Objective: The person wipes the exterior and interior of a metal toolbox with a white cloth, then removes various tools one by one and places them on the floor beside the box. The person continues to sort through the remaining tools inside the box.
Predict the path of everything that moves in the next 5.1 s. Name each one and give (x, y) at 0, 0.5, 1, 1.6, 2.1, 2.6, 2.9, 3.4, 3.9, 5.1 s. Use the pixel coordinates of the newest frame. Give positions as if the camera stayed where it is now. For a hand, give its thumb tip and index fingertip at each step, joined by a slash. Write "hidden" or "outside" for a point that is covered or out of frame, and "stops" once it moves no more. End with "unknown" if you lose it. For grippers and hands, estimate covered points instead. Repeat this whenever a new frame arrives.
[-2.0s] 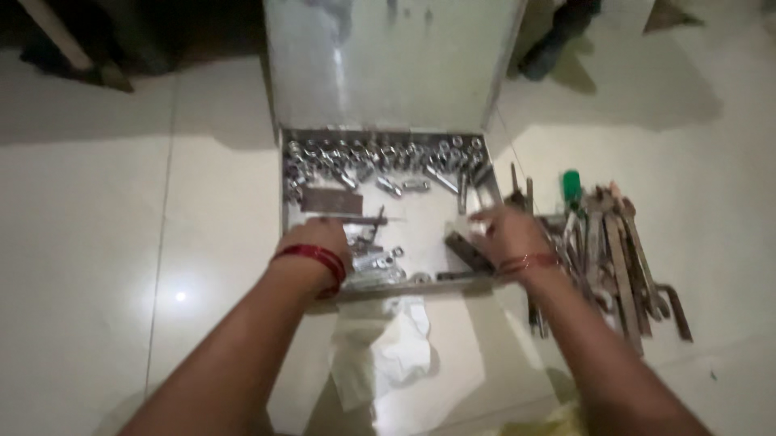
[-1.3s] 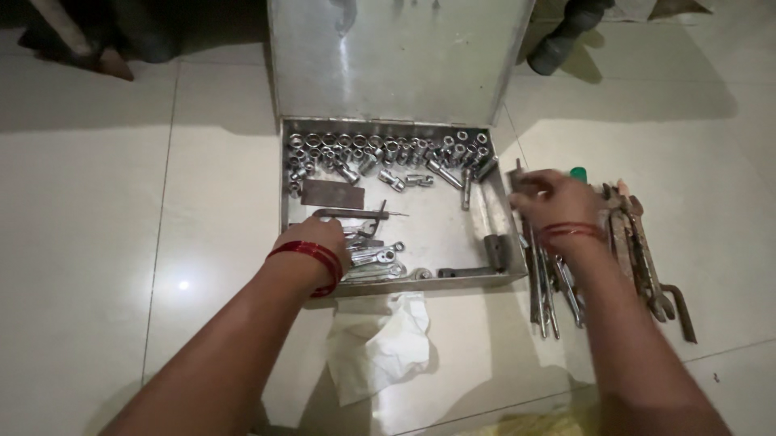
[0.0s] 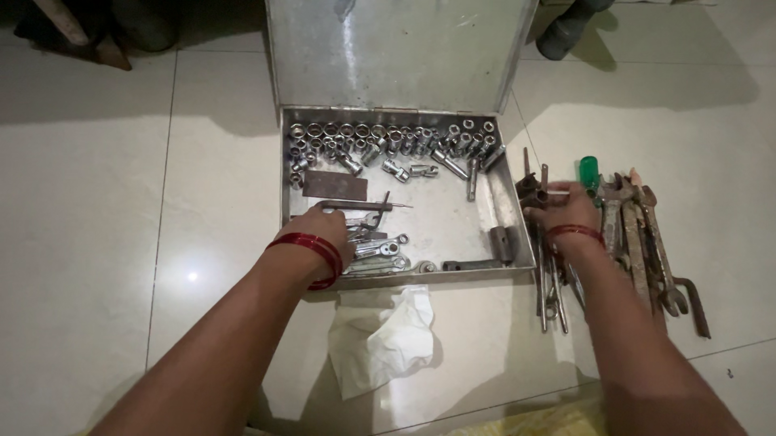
thick dark socket: (503, 243) (491, 248) (515, 239) (554, 223) (548, 223) (546, 221) (544, 219) (544, 219) (544, 219) hidden
long black socket tool: (470, 264) (470, 264) (470, 264) (470, 264) (470, 264) (470, 264) (470, 264) (460, 261) (467, 244) (539, 216)
left hand: (345, 245)/(332, 233) (354, 246)/(341, 227) (366, 249)/(353, 230) (369, 250)/(357, 231) (365, 246)/(351, 228) (337, 236)/(338, 224) (338, 240)/(340, 230) (337, 249)/(337, 239) (336, 254)/(335, 236) (354, 248)/(342, 241)
right hand: (525, 210)/(547, 191) (479, 243)/(487, 217) (485, 243)/(486, 230) (548, 221)/(568, 201) (539, 231)/(556, 217) (545, 211)/(558, 195) (433, 242)/(428, 217) (458, 269)/(454, 259) (467, 257)/(471, 233) (532, 234)/(558, 221)

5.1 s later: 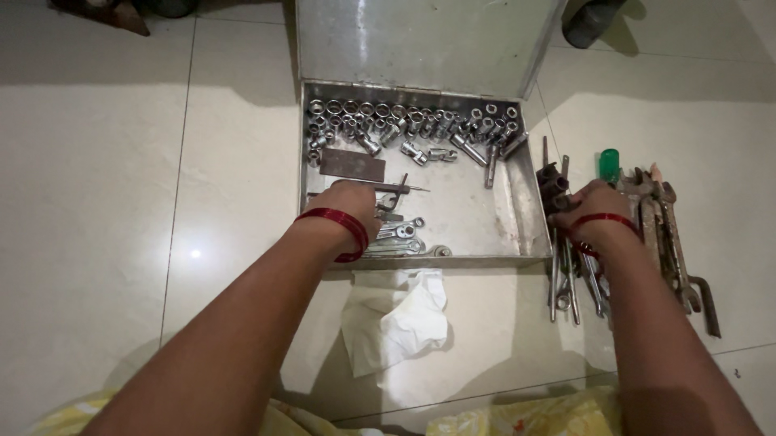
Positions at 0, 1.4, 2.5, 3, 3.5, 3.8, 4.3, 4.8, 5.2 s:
chrome round-headed wrench: (421, 253) (431, 257) (389, 239) (408, 255) hidden hidden hidden hidden hidden
black-handled ratchet and pliers: (390, 226) (390, 226) hidden hidden hidden (401, 223) (385, 227) (380, 216) (383, 212)
left hand: (374, 225)/(362, 218) (369, 218)/(365, 219) (361, 213)/(363, 201) (381, 220)/(381, 202) (426, 202)/(427, 185) (392, 199)/(382, 176) (380, 209)/(376, 186) (362, 205)/(352, 191) (360, 205)/(353, 191)
right hand: (551, 223)/(579, 211) (444, 255)/(448, 249) (416, 237)/(421, 232) (464, 264)/(463, 245) (437, 234)/(429, 203) (405, 247)/(395, 201) (401, 241)/(388, 221) (399, 229)/(394, 222) (396, 236)/(392, 217)

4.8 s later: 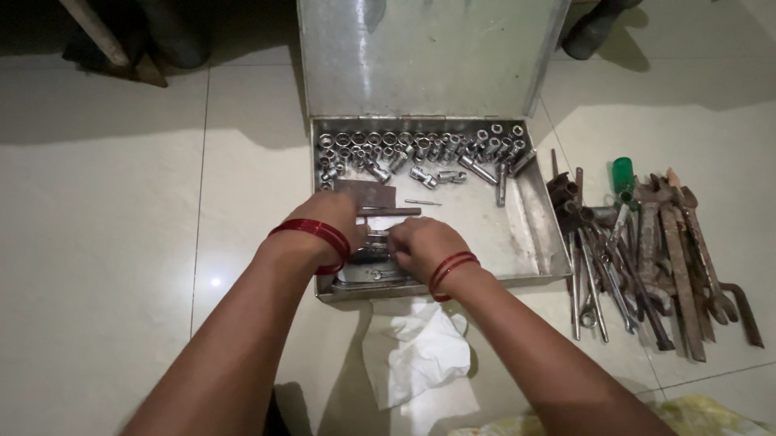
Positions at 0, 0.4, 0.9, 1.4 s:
black-handled ratchet and pliers: (381, 242) (383, 238) (386, 228) (457, 203)
left hand: (360, 234)/(351, 220) (358, 234)/(352, 220) (359, 229)/(352, 218) (351, 211)/(346, 204)
right hand: (401, 254)/(395, 246) (399, 261)/(394, 242) (397, 237)/(404, 234) (460, 204)/(466, 200)

